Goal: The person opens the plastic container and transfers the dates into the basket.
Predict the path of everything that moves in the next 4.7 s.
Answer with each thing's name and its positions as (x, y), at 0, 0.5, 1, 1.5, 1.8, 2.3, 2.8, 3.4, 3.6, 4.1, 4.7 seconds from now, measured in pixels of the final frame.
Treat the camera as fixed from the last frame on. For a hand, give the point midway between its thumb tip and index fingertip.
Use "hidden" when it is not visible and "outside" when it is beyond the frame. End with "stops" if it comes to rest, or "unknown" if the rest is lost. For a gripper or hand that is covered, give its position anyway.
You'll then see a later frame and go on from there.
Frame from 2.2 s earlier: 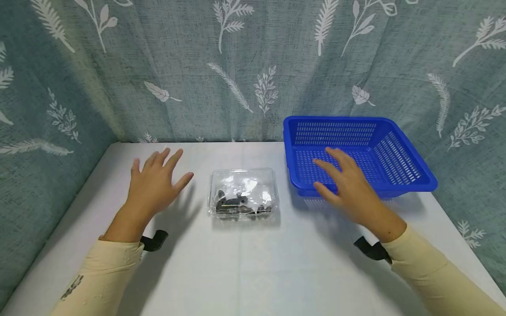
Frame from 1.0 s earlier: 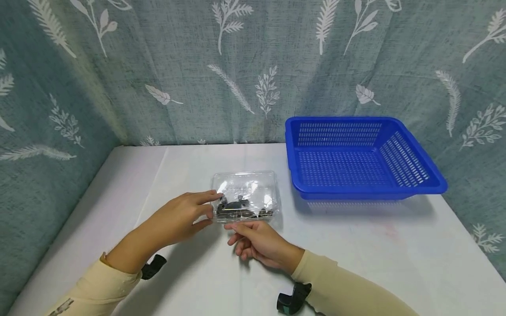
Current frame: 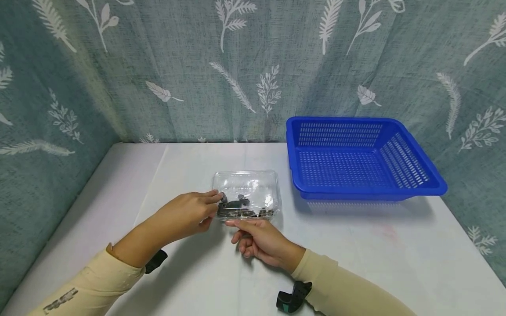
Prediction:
clear plastic clamshell container: (246, 196) (246, 196) (246, 195) (246, 196) (246, 197) (248, 195) (248, 191) (248, 192) (248, 192) (247, 192) (244, 181)
left hand: (202, 216) (200, 215) (203, 217) (202, 216) (203, 218) (233, 204) (254, 207) (253, 202) (249, 193) (226, 168) (210, 160)
right hand: (224, 222) (223, 223) (224, 223) (228, 226) (257, 229) (267, 219) stops

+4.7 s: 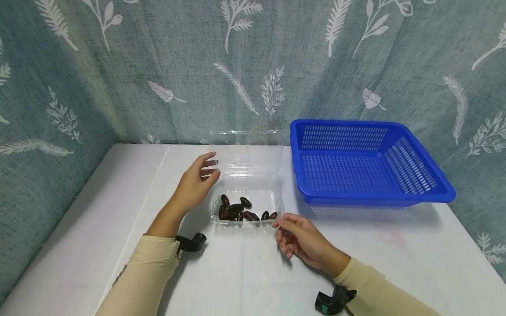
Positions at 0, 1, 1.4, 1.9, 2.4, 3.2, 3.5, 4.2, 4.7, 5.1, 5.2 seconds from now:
dark brown date: (246, 203) (246, 203) (246, 203) (246, 203) (244, 210) (247, 211) (246, 210) (243, 192) (283, 170) (316, 161) (318, 163)
left hand: (212, 162) (215, 177) (219, 183) (218, 190) (217, 192) (218, 192) (217, 192) (220, 189) stops
right hand: (269, 224) (270, 227) (267, 237) (238, 200) (237, 208) (239, 214) (239, 212) (238, 194) (280, 172) (311, 163) (312, 164)

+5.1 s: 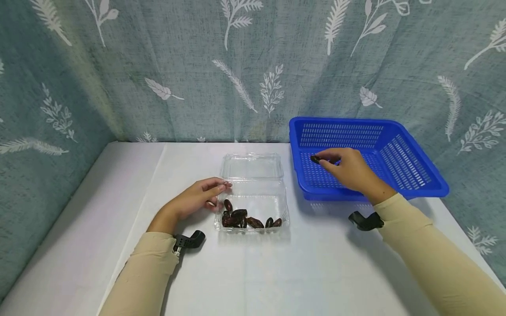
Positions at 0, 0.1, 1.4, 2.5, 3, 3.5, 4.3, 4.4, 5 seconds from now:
dark brown date: (315, 159) (317, 160) (324, 183) stops
dark brown date: (239, 213) (239, 213) (239, 213) (239, 213) (237, 212) (237, 213) (238, 214) (238, 214) (239, 199)
right hand: (310, 161) (312, 162) (303, 160) (231, 202) (232, 210) (233, 212) (235, 213) (235, 213) (234, 200)

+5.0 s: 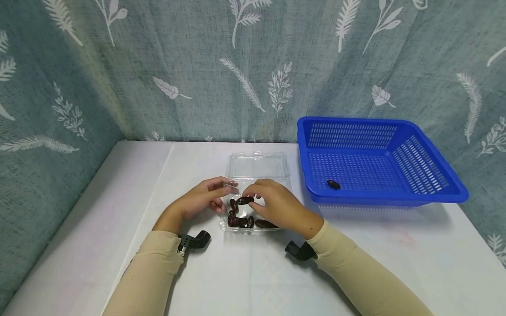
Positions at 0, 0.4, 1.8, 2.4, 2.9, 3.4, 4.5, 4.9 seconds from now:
dark brown date: (245, 200) (252, 185) (331, 167) (331, 174) (333, 178) stops
right hand: (240, 201) (248, 186) (326, 168) (325, 174) (324, 161) (278, 178) (233, 219) (235, 220)

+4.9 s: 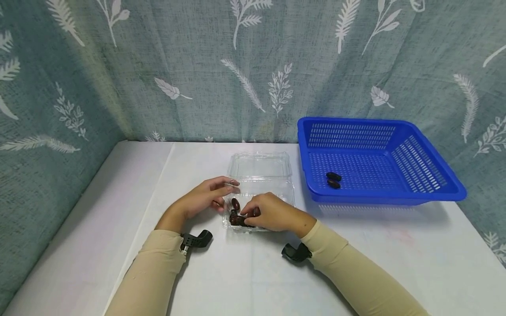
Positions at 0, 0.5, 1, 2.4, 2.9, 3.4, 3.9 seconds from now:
dark brown date: (242, 220) (243, 221) (243, 209) (283, 157) (316, 157) (342, 167) (341, 172)
right hand: (237, 219) (239, 221) (237, 211) (278, 160) (312, 159) (336, 169) (336, 174)

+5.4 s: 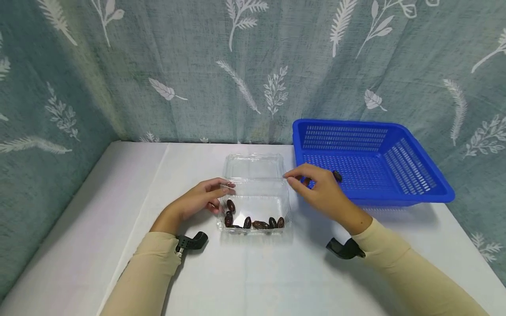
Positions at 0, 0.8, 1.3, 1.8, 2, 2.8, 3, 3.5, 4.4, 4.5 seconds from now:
dark brown date: (231, 206) (231, 206) (231, 205) (233, 207) (233, 207) (237, 198) (238, 189) (240, 176) (319, 153) (327, 154)
right hand: (279, 178) (229, 198) (224, 204) (225, 208) (226, 210) (228, 199) (230, 191) (234, 177) (313, 153) (320, 154)

